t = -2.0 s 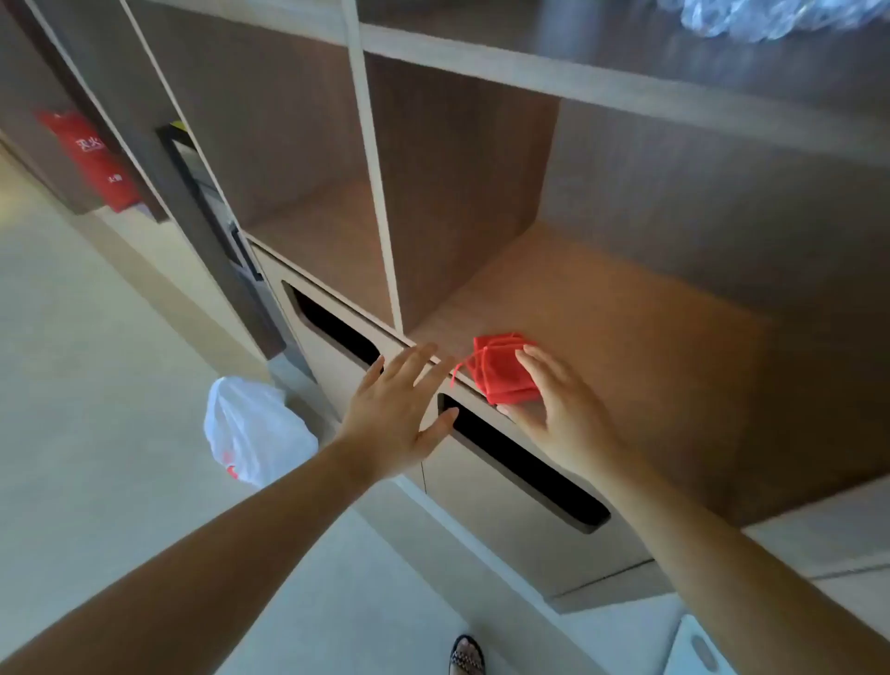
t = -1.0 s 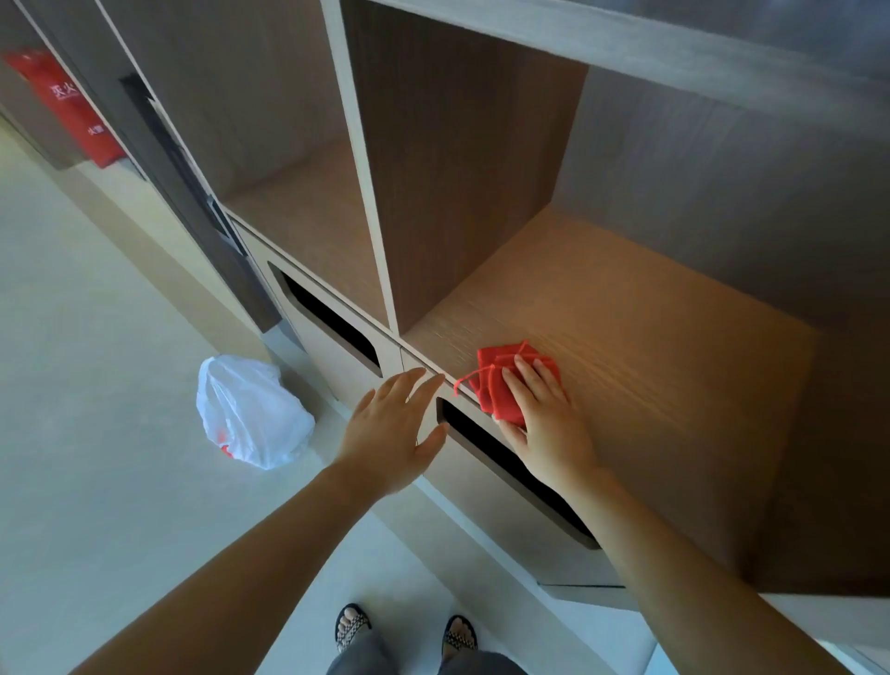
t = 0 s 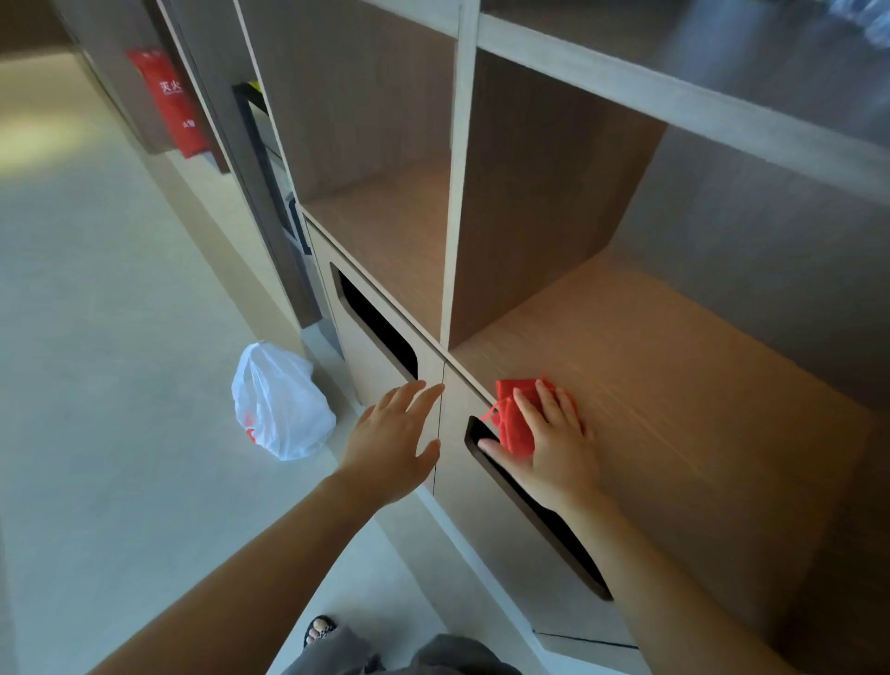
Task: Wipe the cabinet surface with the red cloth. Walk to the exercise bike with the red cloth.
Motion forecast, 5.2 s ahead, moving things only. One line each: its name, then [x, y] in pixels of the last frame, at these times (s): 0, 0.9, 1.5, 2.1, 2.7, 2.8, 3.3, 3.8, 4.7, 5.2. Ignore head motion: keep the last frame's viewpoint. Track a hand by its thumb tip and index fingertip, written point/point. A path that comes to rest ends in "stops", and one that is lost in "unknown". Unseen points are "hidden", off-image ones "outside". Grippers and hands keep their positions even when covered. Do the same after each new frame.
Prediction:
red cloth: [517, 413] [397, 426] outside outside outside outside outside outside hidden hidden
left hand: [446, 432]/[441, 374] [342, 442]/[334, 382] outside outside outside outside outside outside unknown
right hand: [484, 443]/[520, 387] [396, 442]/[401, 403] outside outside outside outside outside outside unknown

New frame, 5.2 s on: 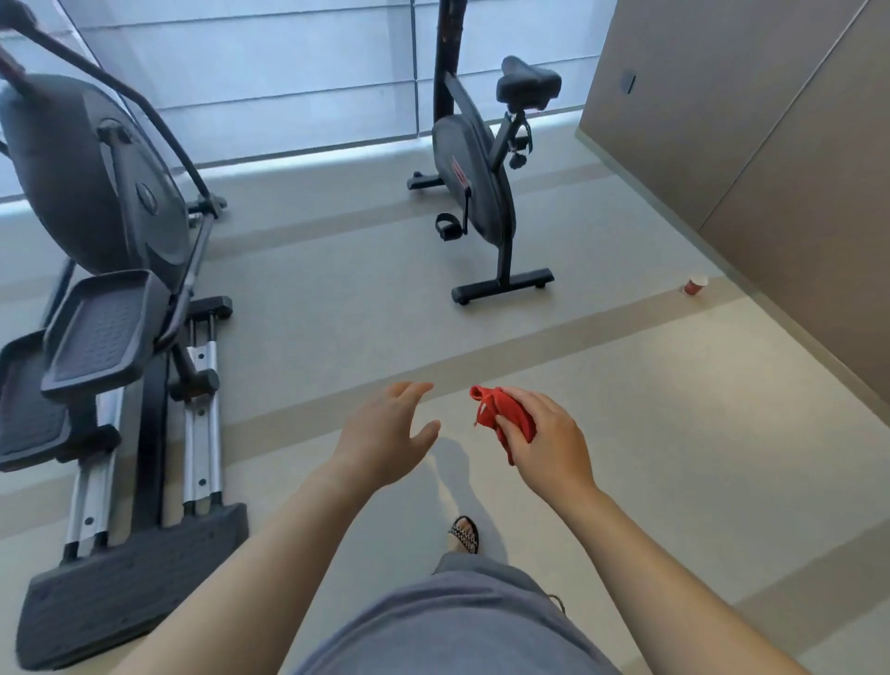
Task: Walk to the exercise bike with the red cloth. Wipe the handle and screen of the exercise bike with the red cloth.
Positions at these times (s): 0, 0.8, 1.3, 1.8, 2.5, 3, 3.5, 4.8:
red cloth: [505, 413] [470, 129] [458, 28] outside outside outside stops
left hand: [437, 416]/[431, 376] [439, 124]/[433, 108] [427, 23]/[421, 7] outside outside outside outside outside
right hand: [500, 414]/[497, 389] [466, 129]/[465, 117] [454, 30]/[455, 18] outside outside outside stops

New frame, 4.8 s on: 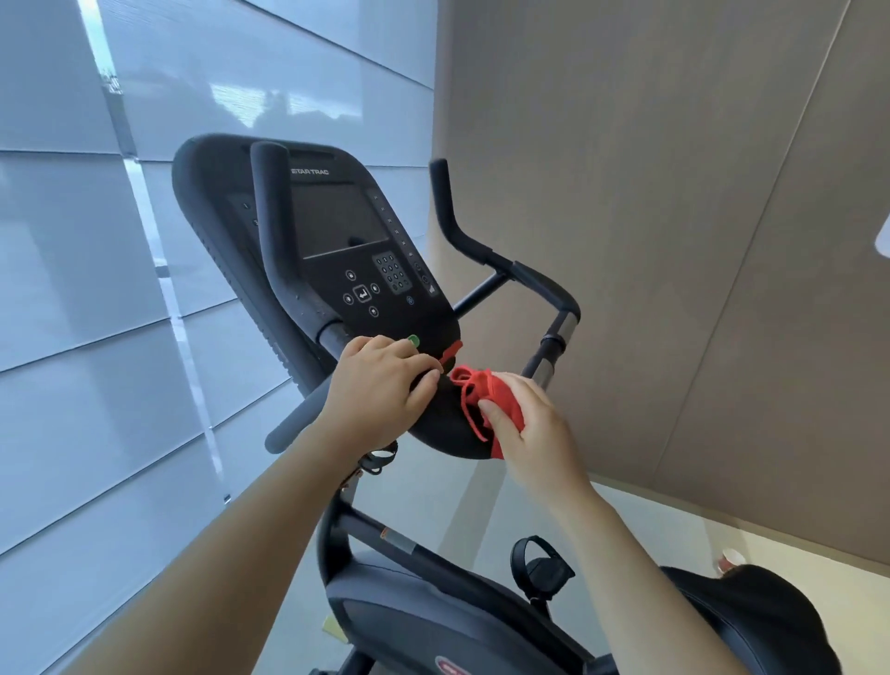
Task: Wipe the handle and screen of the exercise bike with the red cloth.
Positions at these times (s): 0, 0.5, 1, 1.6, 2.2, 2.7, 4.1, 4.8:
red cloth: [489, 401] [483, 395] [483, 399] [443, 386] [436, 389] [367, 361] [261, 190] [275, 218]
left hand: [434, 364]/[442, 373] [429, 360]/[440, 371] [426, 356]/[438, 371] [402, 335]/[403, 343] [343, 359]/[358, 348] [295, 345]/[326, 316] [239, 208]/[265, 204] [264, 208]/[286, 204]
right hand: [482, 400]/[486, 372] [474, 389]/[468, 354] [474, 397]/[466, 377] [431, 386]/[430, 368] [420, 383]/[432, 366] [350, 359]/[375, 338] [240, 181]/[276, 163] [252, 210]/[295, 192]

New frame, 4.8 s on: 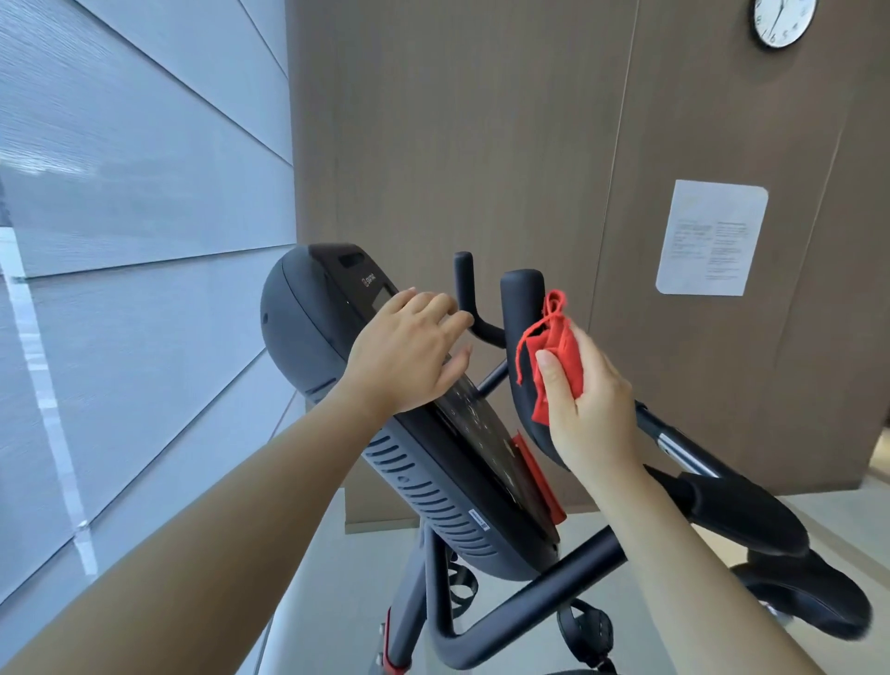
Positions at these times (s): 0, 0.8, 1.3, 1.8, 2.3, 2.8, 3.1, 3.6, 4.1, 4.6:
red cloth: [556, 358] [561, 306] [526, 279] [546, 317] [514, 297] [514, 331] [515, 321] [520, 321] [519, 340] [518, 349]
left hand: [467, 342]/[455, 329] [458, 331]/[440, 318] [446, 330]/[426, 316] [444, 351]/[423, 336] [432, 300]/[424, 285] [439, 319]/[428, 301] stops
right hand: [541, 353]/[551, 322] [551, 301]/[548, 263] [523, 275]/[515, 250] [544, 324]/[546, 268] [502, 303]/[530, 249] [481, 343]/[526, 276] [488, 330]/[527, 275] [504, 324]/[534, 270] [497, 351]/[538, 296] [497, 359]/[544, 303]

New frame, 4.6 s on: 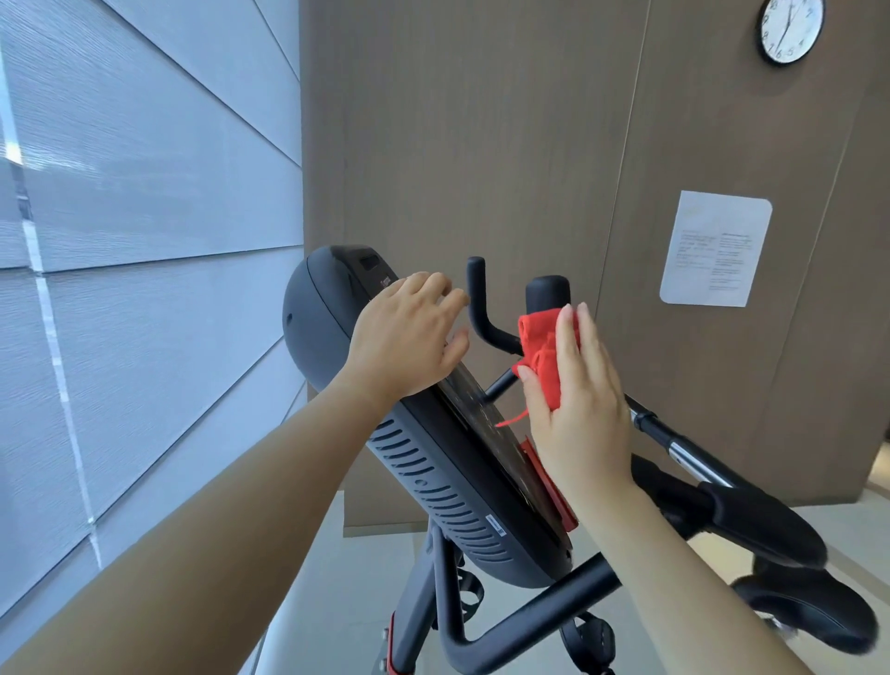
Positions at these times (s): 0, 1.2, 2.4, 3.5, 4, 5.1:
red cloth: [542, 353] [568, 294] [583, 332] [580, 416] [596, 414] [602, 441]
left hand: [463, 323]/[447, 309] [449, 331]/[426, 322] [453, 333]/[431, 326] [477, 340]/[453, 333] [477, 342]/[451, 338] [478, 349]/[455, 339]
right hand: [521, 363]/[569, 308] [559, 283]/[553, 243] [588, 332]/[567, 265] [556, 415]/[590, 351] [572, 408]/[608, 356] [586, 435]/[585, 413]

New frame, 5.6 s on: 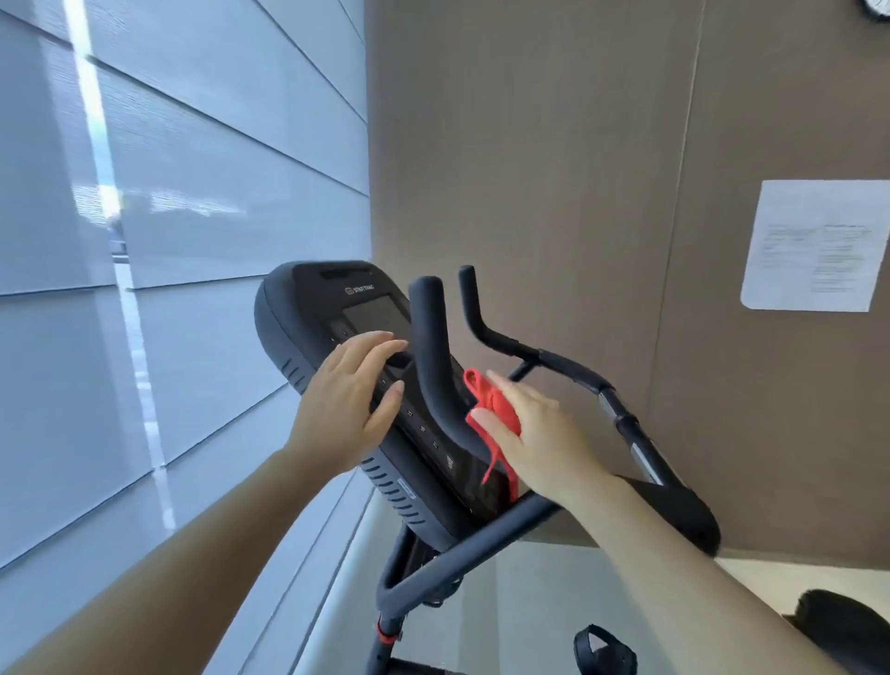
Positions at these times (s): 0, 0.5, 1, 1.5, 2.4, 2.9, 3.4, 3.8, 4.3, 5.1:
red cloth: [494, 415] [520, 449] [508, 440] [452, 417] [454, 426] [472, 439] [480, 437] [587, 469] [599, 483] [653, 502]
left hand: [397, 381]/[400, 350] [429, 423]/[415, 383] [394, 412]/[382, 386] [380, 362]/[378, 344] [381, 367]/[385, 347] [381, 365]/[382, 349] [377, 354]/[395, 331] [506, 386]/[521, 365] [549, 398]/[541, 394] [547, 400]/[539, 399]
right hand: [470, 408]/[480, 367] [509, 445]/[508, 410] [494, 434]/[502, 416] [429, 419]/[460, 387] [450, 451]/[474, 393] [451, 450]/[488, 410] [455, 442]/[486, 405] [574, 454]/[577, 468] [585, 476]/[575, 437] [632, 497]/[622, 468]

